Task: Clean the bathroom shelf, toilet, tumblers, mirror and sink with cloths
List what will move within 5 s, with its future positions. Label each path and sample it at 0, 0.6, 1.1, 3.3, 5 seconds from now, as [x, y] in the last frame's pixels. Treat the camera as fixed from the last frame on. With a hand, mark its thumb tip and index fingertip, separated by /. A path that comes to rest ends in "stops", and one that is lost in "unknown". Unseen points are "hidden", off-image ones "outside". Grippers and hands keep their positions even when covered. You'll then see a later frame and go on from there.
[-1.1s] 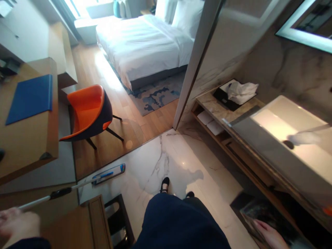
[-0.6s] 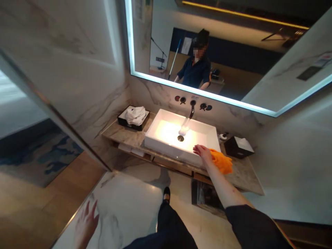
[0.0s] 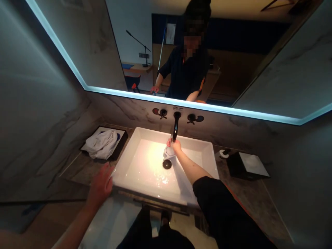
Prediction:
orange cloth: [219, 212] [219, 212] [219, 212] [248, 175] [187, 160]
clear blue-based glass tumbler: [169, 151] [169, 153] [173, 155] [182, 153] [165, 156]
left hand: [111, 177]/[114, 168] [159, 149]/[159, 148] [175, 147]/[173, 145] [184, 145]/[182, 142] [168, 146]/[170, 149]
right hand: [168, 141]/[169, 142] [167, 154]/[165, 145] [174, 160]/[179, 149] [281, 158]/[278, 164] [168, 159]/[167, 155]

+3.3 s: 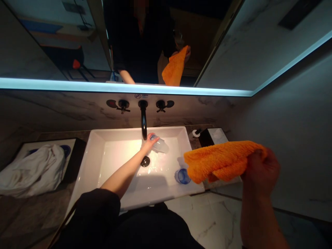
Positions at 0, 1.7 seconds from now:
orange cloth: [220, 160] [164, 152]
clear blue-based glass tumbler: [158, 145] [140, 151]
left hand: [158, 138]/[155, 135] [140, 144]/[144, 146]
right hand: [252, 147]/[247, 150] [143, 159]/[142, 155]

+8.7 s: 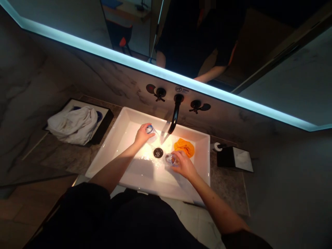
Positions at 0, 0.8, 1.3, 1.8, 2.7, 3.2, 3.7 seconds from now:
orange cloth: [184, 147] [184, 147] [180, 152] [197, 145] [206, 152] [204, 152] [206, 156]
clear blue-based glass tumbler: [150, 131] [132, 131] stops
clear blue-based glass tumbler: [172, 160] [158, 136] [166, 139] [170, 140] hidden hidden [173, 150]
left hand: [151, 134]/[150, 125] [158, 143]/[154, 130] [162, 134]/[163, 133] [169, 132]/[170, 135] unknown
right hand: [175, 167]/[170, 155] [161, 130]/[160, 132] [180, 152]/[186, 143] [204, 142]/[206, 141] [212, 148]/[215, 147] [210, 148]/[213, 148] [212, 154]/[215, 153]

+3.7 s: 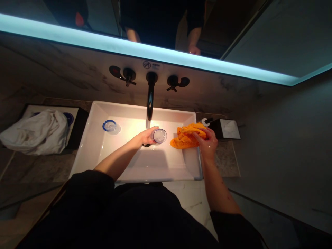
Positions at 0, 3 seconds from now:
orange cloth: [189, 136] [178, 138]
clear blue-based glass tumbler: [159, 136] [136, 127]
left hand: [160, 127]/[160, 132] [140, 130]/[138, 121]

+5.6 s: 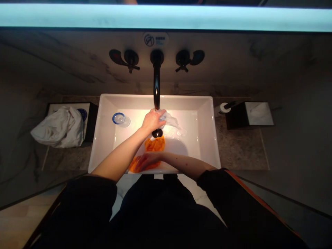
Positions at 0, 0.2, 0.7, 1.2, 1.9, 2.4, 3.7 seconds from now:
orange cloth: [150, 152] [163, 153] [181, 149] [159, 150] [161, 149] [152, 143] [152, 123]
clear blue-based glass tumbler: [165, 118] [165, 115] [155, 117] [136, 128] [119, 147] [118, 148] [117, 150]
left hand: [163, 121]/[165, 112] [165, 118]/[166, 109] [158, 117]/[157, 110] [140, 129]/[138, 121] [122, 146]/[118, 140] [121, 147]/[116, 141] [121, 148]/[117, 142]
right hand: [139, 171]/[136, 171] [159, 173]/[155, 173] [172, 165]/[167, 164] [145, 168]/[142, 169] [150, 167]/[147, 166] [133, 151]/[131, 152] [142, 116]/[143, 117]

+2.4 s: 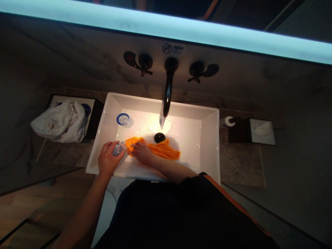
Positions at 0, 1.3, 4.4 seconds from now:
orange cloth: [155, 149] [162, 128] [139, 112]
clear blue-based glass tumbler: [124, 120] [124, 120] [127, 140]
left hand: [122, 149]/[118, 142] [122, 150]/[119, 143] [124, 158]/[132, 149]
right hand: [133, 154]/[130, 154] [146, 119]/[148, 120] [137, 112]/[144, 103]

